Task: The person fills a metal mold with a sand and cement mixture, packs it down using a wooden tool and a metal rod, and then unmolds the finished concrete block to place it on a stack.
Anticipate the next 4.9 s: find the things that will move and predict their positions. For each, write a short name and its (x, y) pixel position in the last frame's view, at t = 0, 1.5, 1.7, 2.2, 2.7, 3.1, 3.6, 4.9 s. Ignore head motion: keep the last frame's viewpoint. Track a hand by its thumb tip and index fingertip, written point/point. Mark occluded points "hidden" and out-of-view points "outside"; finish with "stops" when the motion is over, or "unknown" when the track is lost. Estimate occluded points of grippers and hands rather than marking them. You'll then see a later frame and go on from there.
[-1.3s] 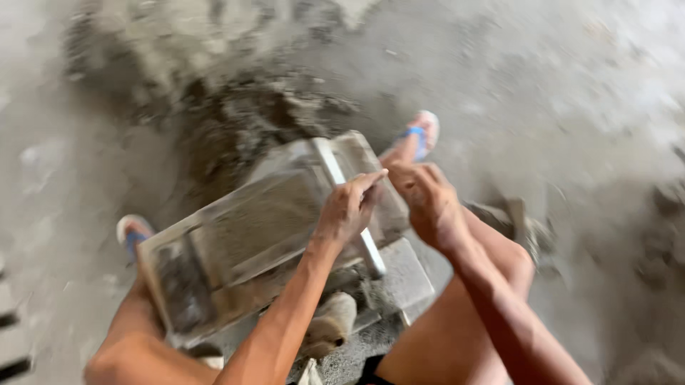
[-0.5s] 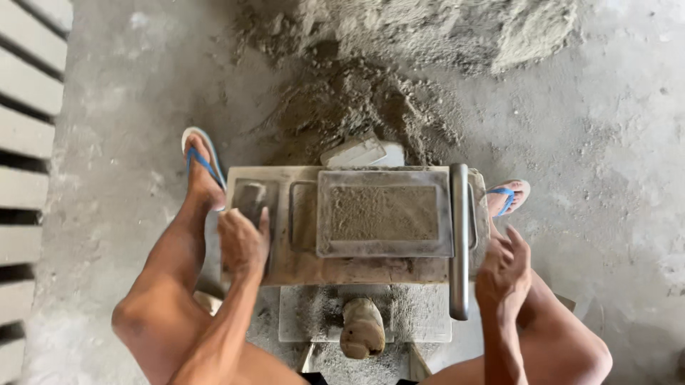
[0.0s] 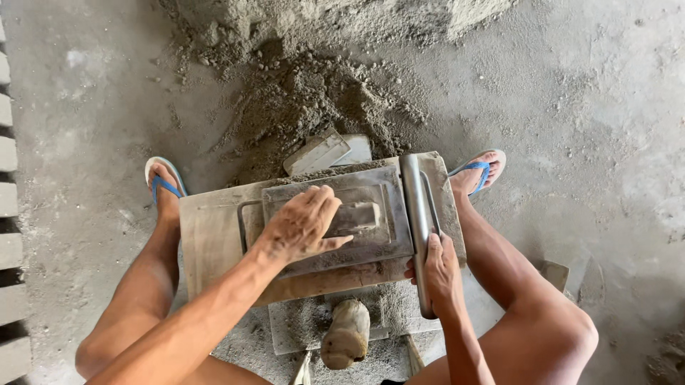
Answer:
metal press lid with handle: (340, 219) (328, 237) (323, 231) (326, 223) (326, 227) (329, 221) (333, 215) (341, 221)
metal rod: (420, 235) (348, 268) (361, 220) (365, 242) (358, 257) (364, 245) (348, 257) (438, 215)
left hand: (348, 247)/(332, 216) (316, 271)/(296, 211) (316, 271)/(297, 211) (313, 269)/(294, 210) (311, 269)/(295, 211) (318, 268)/(297, 211) (313, 267)/(293, 210) (251, 204)/(256, 210)
right hand: (438, 241)/(432, 241) (325, 237)/(333, 261) (315, 242)/(319, 269) (340, 253)/(347, 257) (330, 237)/(333, 261) (338, 245)/(346, 267) (323, 249)/(331, 275) (442, 214)/(444, 201)

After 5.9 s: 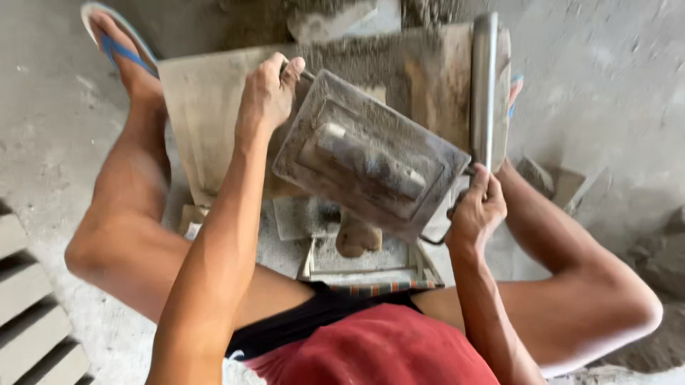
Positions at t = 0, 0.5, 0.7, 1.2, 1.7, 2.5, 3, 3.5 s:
metal mold with handles: (369, 155) (380, 254) (369, 212) (358, 213) stops
metal press lid with handle: (369, 158) (380, 266) (377, 270) (377, 270) (382, 263) (212, 127) (224, 139) (224, 139)
left hand: (299, 73)/(292, 92) (285, 227)/(289, 242) (297, 214)/(306, 222) (313, 230)/(313, 245) (408, 312)/(401, 272) (236, 141)/(206, 145) (281, 219)/(294, 212) (301, 227)/(322, 233)
right hand: (488, 178)/(478, 175) (481, 217)/(462, 226) (446, 202)/(434, 211) (467, 251)/(457, 230) (452, 319)/(460, 282) (228, 120)/(208, 88) (469, 215)/(460, 205) (442, 223)/(419, 229)

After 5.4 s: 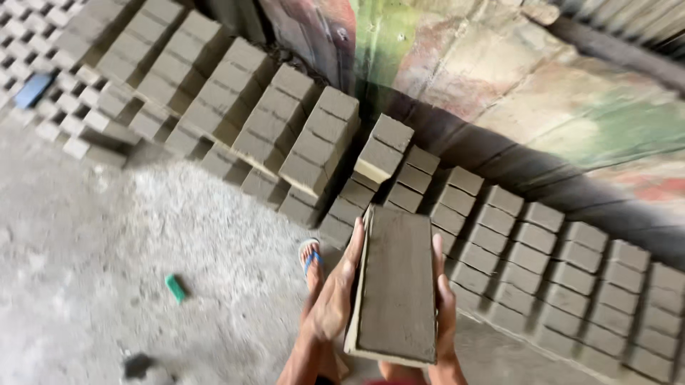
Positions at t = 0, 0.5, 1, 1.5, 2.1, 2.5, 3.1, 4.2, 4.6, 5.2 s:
black rectangular base plate: hidden hidden hidden hidden (359, 215) (310, 275) outside outside outside outside
concrete block: (396, 284) (369, 181) (371, 183) (374, 184) (368, 183) (368, 183) hidden hidden hidden hidden
left hand: (321, 265)/(356, 234) (352, 167)/(355, 171) (360, 144)/(360, 159) (359, 151)/(358, 156) (336, 216)/(339, 201) (282, 274)/(291, 275) outside outside outside outside
right hand: (445, 279)/(442, 241) (392, 185)/(384, 190) (395, 196)/(385, 190) (397, 199)/(390, 193) (372, 215)/(367, 211) (318, 248)/(336, 227) outside outside outside outside

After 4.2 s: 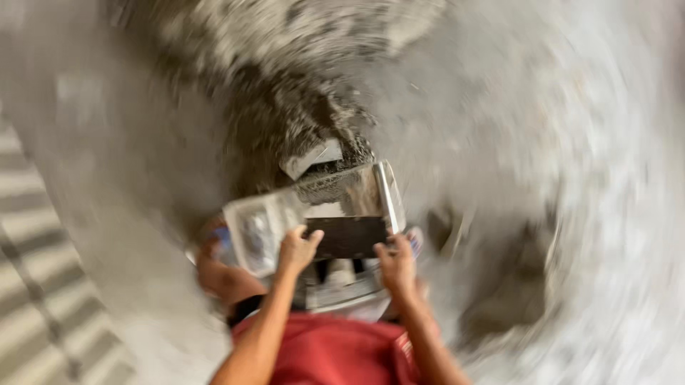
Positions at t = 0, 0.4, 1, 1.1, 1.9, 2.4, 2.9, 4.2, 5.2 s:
metal mold with handles: (342, 278) (342, 278) (342, 278) (342, 278) (342, 278) (343, 267) (343, 285) (329, 206) (329, 206)
black rectangular base plate: (345, 237) (349, 238) (326, 212) stops
flat scoop board: (308, 158) (308, 158) (308, 158) (308, 158) hidden hidden hidden (294, 145) (261, 155)
flat scoop board: (330, 153) (330, 153) (330, 153) (330, 153) hidden hidden hidden (308, 149) (274, 151)
left hand: (321, 240)/(307, 240) (350, 250)/(319, 249) (323, 225)/(295, 216) (323, 228)/(295, 217) (322, 276)/(320, 280) (301, 266)/(296, 272) (281, 286)/(287, 294) (290, 152)/(288, 145) (261, 170)/(260, 168)
right hand: (376, 254)/(388, 240) (371, 242)/(380, 227) (349, 215)/(355, 203) (347, 218)/(356, 204) (368, 265)/(365, 259) (380, 256)/(383, 250) (396, 262)/(395, 277) (318, 149)/(315, 145) (283, 147)/(280, 150)

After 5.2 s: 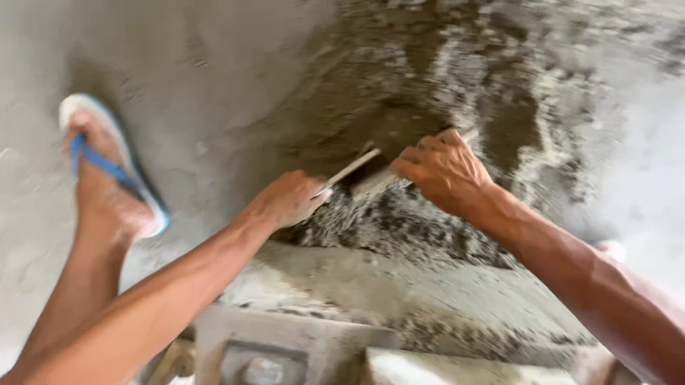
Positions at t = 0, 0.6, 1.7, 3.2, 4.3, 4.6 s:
flat scoop board: (342, 176) (326, 179) hidden (674, 164) (485, 171) hidden
flat scoop board: (401, 171) (508, 206) outside outside (584, 232) hidden
left hand: (329, 209)/(326, 203) (315, 209)/(300, 221) unknown
right hand: (420, 175)/(408, 178) (508, 239)/(508, 236) unknown

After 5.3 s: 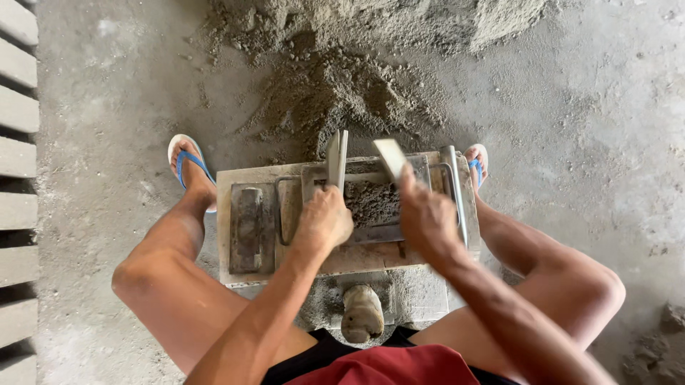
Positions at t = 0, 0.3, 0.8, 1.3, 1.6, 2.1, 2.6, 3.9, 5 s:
flat scoop board: (337, 166) (354, 159) (355, 141) (336, 179) (333, 173) (273, 176) (299, 137) (332, 124) (332, 124)
flat scoop board: (393, 163) (404, 228) (403, 186) (410, 165) (421, 207) (497, 197) (426, 125) (371, 114) (371, 114)
wooden tamper with handle: hidden hidden hidden hidden hidden hidden hidden (191, 338) (374, 203)
left hand: (342, 219)/(330, 204) (331, 197)/(337, 188) (325, 188)/(340, 173) (340, 233)/(327, 217) (325, 218)/(322, 200) (274, 215)/(275, 187) (297, 125)/(290, 122) (206, 321)/(187, 310) (401, 219)/(389, 188)
right hand: (423, 197)/(412, 173) (451, 229)/(426, 221) (433, 207)/(420, 204) (427, 204)/(414, 185) (449, 234)/(427, 218) (487, 230)/(489, 228) (428, 119)/(436, 128) (145, 325)/(157, 317) (459, 251)/(480, 241)

